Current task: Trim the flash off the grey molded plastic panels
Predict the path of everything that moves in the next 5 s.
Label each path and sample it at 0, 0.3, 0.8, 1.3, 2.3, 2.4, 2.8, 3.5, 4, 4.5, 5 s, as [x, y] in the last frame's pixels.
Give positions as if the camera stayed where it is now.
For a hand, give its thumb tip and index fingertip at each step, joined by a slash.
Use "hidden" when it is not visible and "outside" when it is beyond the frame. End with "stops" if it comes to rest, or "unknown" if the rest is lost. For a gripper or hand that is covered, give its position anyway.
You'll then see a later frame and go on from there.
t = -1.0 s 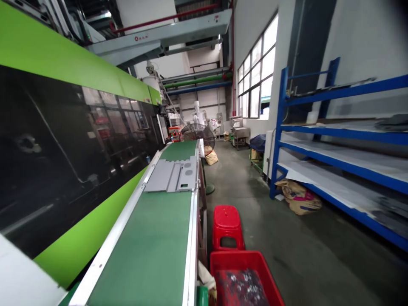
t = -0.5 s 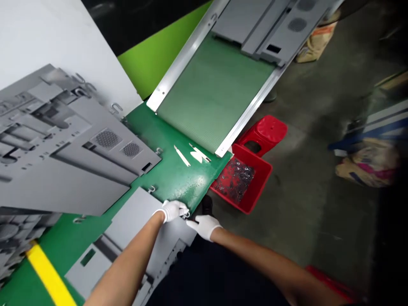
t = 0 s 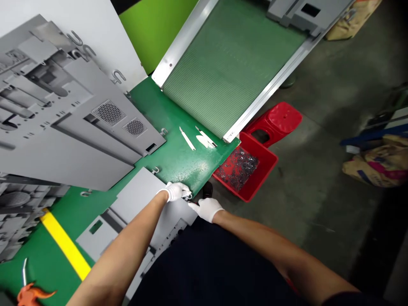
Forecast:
grey molded plastic panel: [137, 234] [138, 234] [139, 235] [137, 232] [152, 234] [150, 236] stops
black-handled side cutters: hidden hidden hidden [202, 203] hidden hidden hidden hidden [165, 190] stops
left hand: [191, 194]/[188, 198] [191, 193]/[188, 197] [190, 194]/[188, 198] [197, 185]/[195, 191] [171, 173]/[165, 180] [170, 174]/[164, 180] [171, 176]/[162, 183] stops
right hand: [190, 206]/[199, 207] [190, 203]/[199, 208] [190, 204]/[199, 208] [202, 202]/[205, 210] [180, 192]/[187, 201] [174, 190]/[182, 200] [165, 191]/[174, 199] [164, 192]/[174, 199] [163, 192]/[173, 198] stops

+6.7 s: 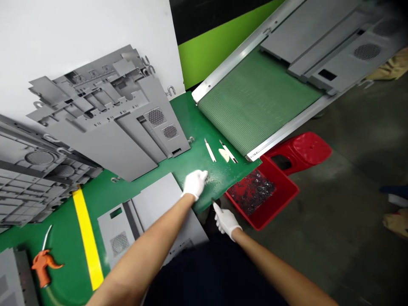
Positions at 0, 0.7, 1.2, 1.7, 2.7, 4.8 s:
grey molded plastic panel: [152, 229] [144, 241] [121, 254] [74, 281] outside outside
black-handled side cutters: [215, 207] [223, 195] [204, 180] stops
cream-handled trimming knife: [210, 150] [210, 150] [202, 143] [195, 148] [35, 226] hidden
left hand: [208, 172]/[208, 179] [148, 173]/[146, 183] unknown
right hand: [215, 203]/[215, 219] [219, 193]/[224, 203] [201, 148]/[203, 146] [182, 150]/[183, 153] outside/[36, 231] unknown

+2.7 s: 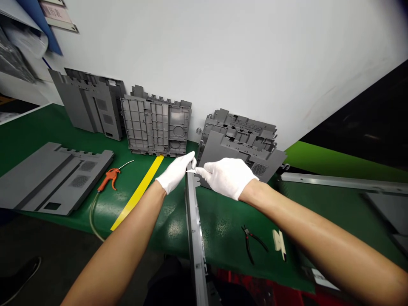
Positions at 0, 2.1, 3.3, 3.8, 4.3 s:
grey molded plastic panel: [196, 238] [201, 254] [210, 258] stops
cream-handled trimming knife: [200, 173] hidden [234, 291] [233, 295] [234, 295]
left hand: [194, 153]/[194, 169] [206, 167]/[200, 171] [209, 163]/[200, 165] unknown

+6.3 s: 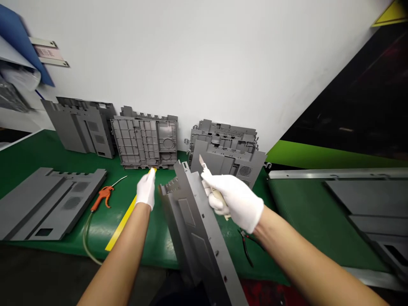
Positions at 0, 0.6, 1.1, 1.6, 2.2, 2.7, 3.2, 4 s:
grey molded plastic panel: [199, 238] [179, 245] [180, 242] [184, 237] [184, 239] [184, 240] [182, 241] [188, 249]
cream-handled trimming knife: [213, 184] [186, 187] [179, 179] [179, 175] [180, 177] [179, 179] [185, 201] [206, 297]
left hand: [155, 169]/[159, 175] [173, 162]/[168, 172] [172, 161]/[171, 173] [175, 161]/[172, 171] [176, 161]/[173, 170] [175, 161]/[173, 171] [177, 162]/[172, 171] [181, 169]/[175, 173]
right hand: [200, 173]/[209, 191] [185, 168]/[181, 188] [176, 176]/[189, 182] [174, 175]/[192, 181] [176, 177]/[194, 182] [177, 180]/[194, 183] [186, 201]/[207, 213] [211, 300]/outside

